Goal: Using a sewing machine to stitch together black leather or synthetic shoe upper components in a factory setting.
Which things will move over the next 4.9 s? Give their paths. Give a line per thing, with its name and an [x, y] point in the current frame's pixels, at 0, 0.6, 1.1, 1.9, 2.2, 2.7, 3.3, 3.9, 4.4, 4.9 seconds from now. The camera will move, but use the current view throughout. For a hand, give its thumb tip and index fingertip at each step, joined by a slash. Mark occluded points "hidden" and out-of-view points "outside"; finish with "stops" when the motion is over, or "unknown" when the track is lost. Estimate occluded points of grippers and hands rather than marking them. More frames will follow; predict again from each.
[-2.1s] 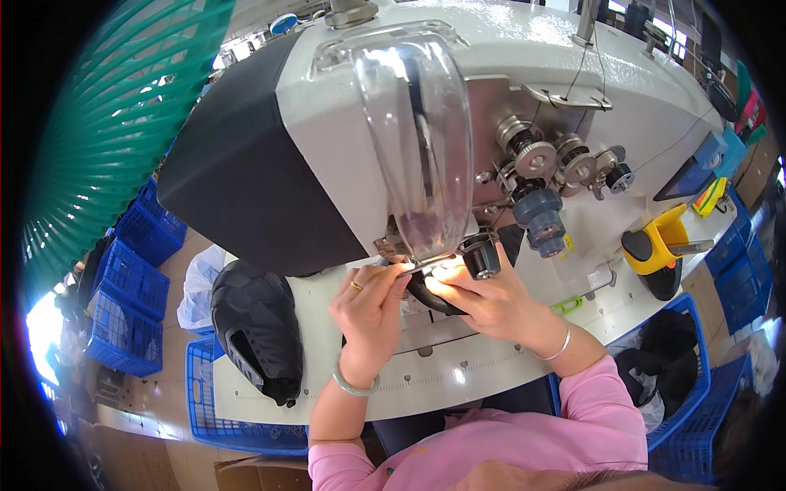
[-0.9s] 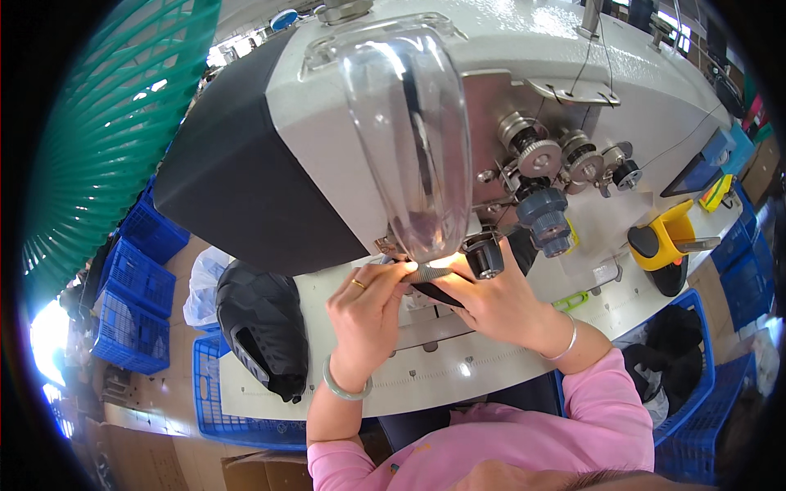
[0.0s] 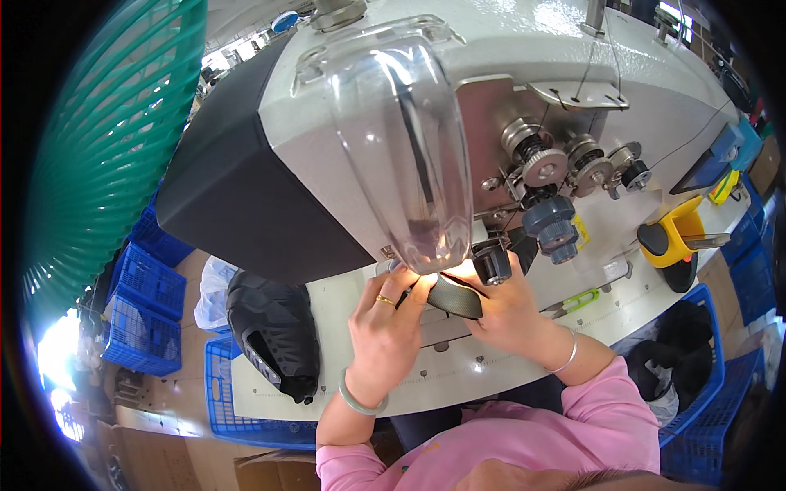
left hand: [414, 302]/[430, 279] [418, 282]/[417, 270] [422, 294]/[426, 281] [411, 299]/[426, 284] [412, 296]/[423, 277] [417, 290]/[425, 275] [405, 296]/[426, 280] [402, 292]/[426, 274] [415, 299]/[424, 277] [405, 287]/[413, 277]
right hand: [464, 304]/[441, 287] [453, 301]/[444, 280] [456, 318]/[441, 294] [471, 308]/[448, 293] [458, 307]/[443, 287] [458, 314]/[437, 294] [470, 310]/[451, 293] [464, 308]/[451, 290] [454, 307]/[445, 286] [453, 310]/[441, 294]

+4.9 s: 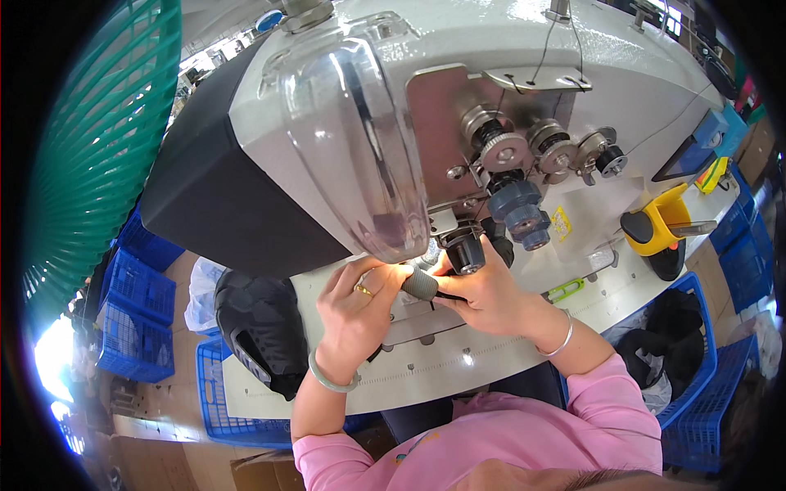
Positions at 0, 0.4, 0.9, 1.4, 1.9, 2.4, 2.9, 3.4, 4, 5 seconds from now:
black shoe upper with toe strip: [432, 285] [436, 287] [437, 282] [436, 284] [498, 240] [504, 247] [501, 249] [472, 262] [494, 254] [481, 255]
left hand: [388, 282]/[395, 271] [394, 289]/[403, 278] [396, 294]/[409, 272] [397, 295]/[409, 275] [397, 289]/[409, 269] [396, 291]/[404, 273] [393, 292]/[407, 267] [401, 291]/[406, 271] [394, 284]/[404, 269] [390, 273]/[397, 262]
right hand: [437, 303]/[425, 288] [451, 304]/[439, 289] [453, 300]/[436, 285] [456, 294]/[431, 277] [450, 296]/[431, 274] [443, 302]/[428, 280] [433, 305]/[425, 278] [447, 287]/[435, 257] [438, 286]/[433, 253] [430, 276]/[434, 259]

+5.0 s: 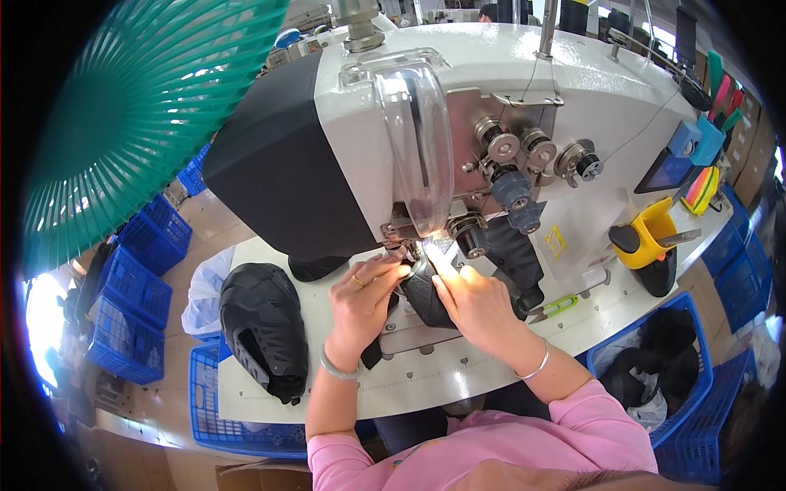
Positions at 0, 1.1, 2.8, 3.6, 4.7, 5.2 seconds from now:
black shoe upper with toe strip: [481, 265] [435, 264] [323, 259] [438, 367] [439, 383] [442, 381]
left hand: [396, 280]/[404, 268] [386, 264]/[388, 251] [270, 212]/[266, 200] [402, 321]/[414, 337] [419, 357]/[434, 348] [402, 358]/[431, 342]
right hand: [433, 283]/[437, 269] [420, 241]/[416, 221] [460, 245]/[449, 227] [429, 319]/[422, 330] [437, 331]/[434, 349] [440, 329]/[435, 348]

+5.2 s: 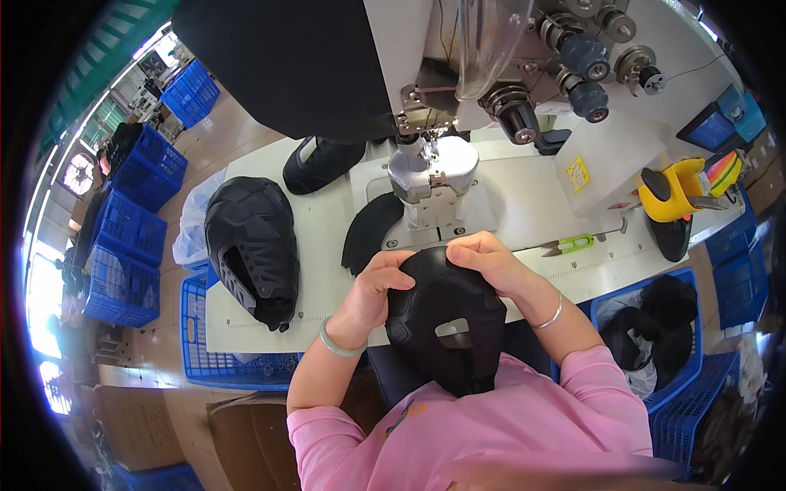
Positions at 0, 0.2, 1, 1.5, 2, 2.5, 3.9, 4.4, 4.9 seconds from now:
black shoe upper with toe strip: [447, 309] [445, 308] [256, 242] [281, 242] [257, 240] stops
black shoe upper: [671, 238] [671, 238] [671, 238] [671, 238] [679, 239] [675, 240] [469, 202] [457, 209] [455, 212]
curved black toe strip: [368, 228] [368, 228] [368, 228] [368, 228] [368, 228] [372, 251] [354, 245] [399, 225] [402, 217]
left hand: [402, 280]/[436, 265] [413, 279]/[434, 268] [209, 210]/[200, 205] [263, 194]/[251, 172] [342, 214]/[340, 204] [384, 223]/[372, 197] [358, 215]/[352, 175] [411, 221]/[422, 190] [415, 217]/[425, 194]
right hand: [448, 250]/[440, 272] [442, 249]/[438, 270] [487, 282]/[472, 281] [688, 225]/[695, 230] [698, 244]/[698, 248] [695, 251]/[700, 242] [491, 226]/[474, 209] [479, 229]/[455, 206] [484, 223]/[456, 204]

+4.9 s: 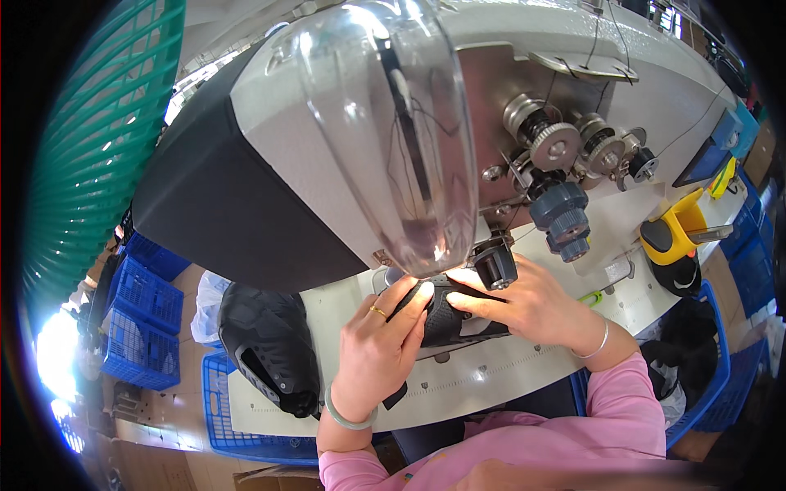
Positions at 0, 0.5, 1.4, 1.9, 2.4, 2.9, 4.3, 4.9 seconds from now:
black shoe upper: [457, 308] [463, 305] [462, 296] [474, 283] [472, 289] [475, 283] [476, 279] [464, 272]
curved black toe strip: [405, 322] [412, 319] [411, 320] [408, 337] [408, 343] [411, 344] [460, 325] [454, 302]
left hand: [419, 317]/[426, 295] [424, 310]/[430, 287] [421, 303]/[424, 283] [421, 304]/[422, 283] [415, 303]/[419, 282] [415, 303]/[418, 279] [403, 322]/[428, 286] [408, 307]/[414, 280]
right hand: [487, 311]/[457, 300] [494, 294]/[459, 292] [490, 289]/[450, 288] [466, 320]/[447, 294] [460, 311]/[442, 280] [459, 308]/[443, 279] [470, 309]/[448, 284] [472, 313]/[449, 304]

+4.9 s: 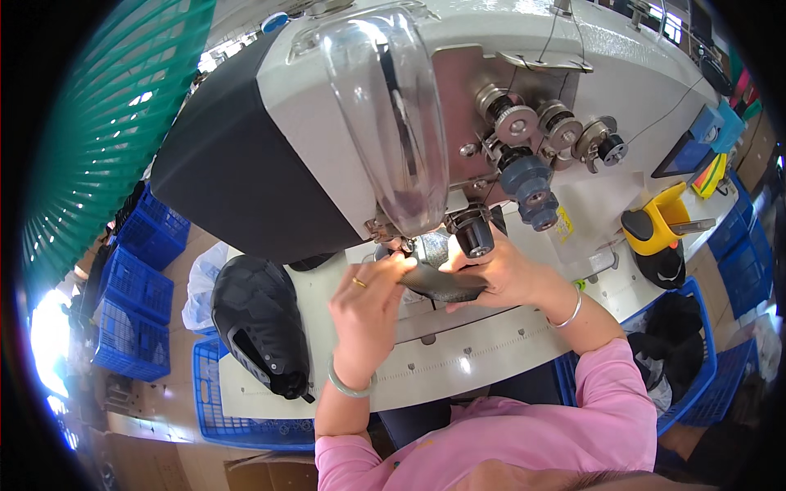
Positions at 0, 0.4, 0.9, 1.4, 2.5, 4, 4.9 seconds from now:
black shoe upper: [450, 255] [446, 258] [454, 251] [449, 273] [450, 273] [435, 281] [451, 283]
curved black toe strip: [440, 284] [453, 301] [447, 290] [421, 268] [422, 273] [419, 266] [436, 292]
left hand: [396, 288]/[402, 261] [402, 296]/[415, 273] [399, 286]/[413, 260] [398, 281]/[397, 257] [395, 283]/[402, 262] [398, 274]/[399, 258] [402, 293]/[410, 280]
right hand: [457, 296]/[435, 286] [460, 292]/[442, 281] [449, 281]/[437, 270] [453, 280]/[429, 274] [459, 288]/[433, 273] [422, 293]/[420, 273] [458, 302]/[431, 285]

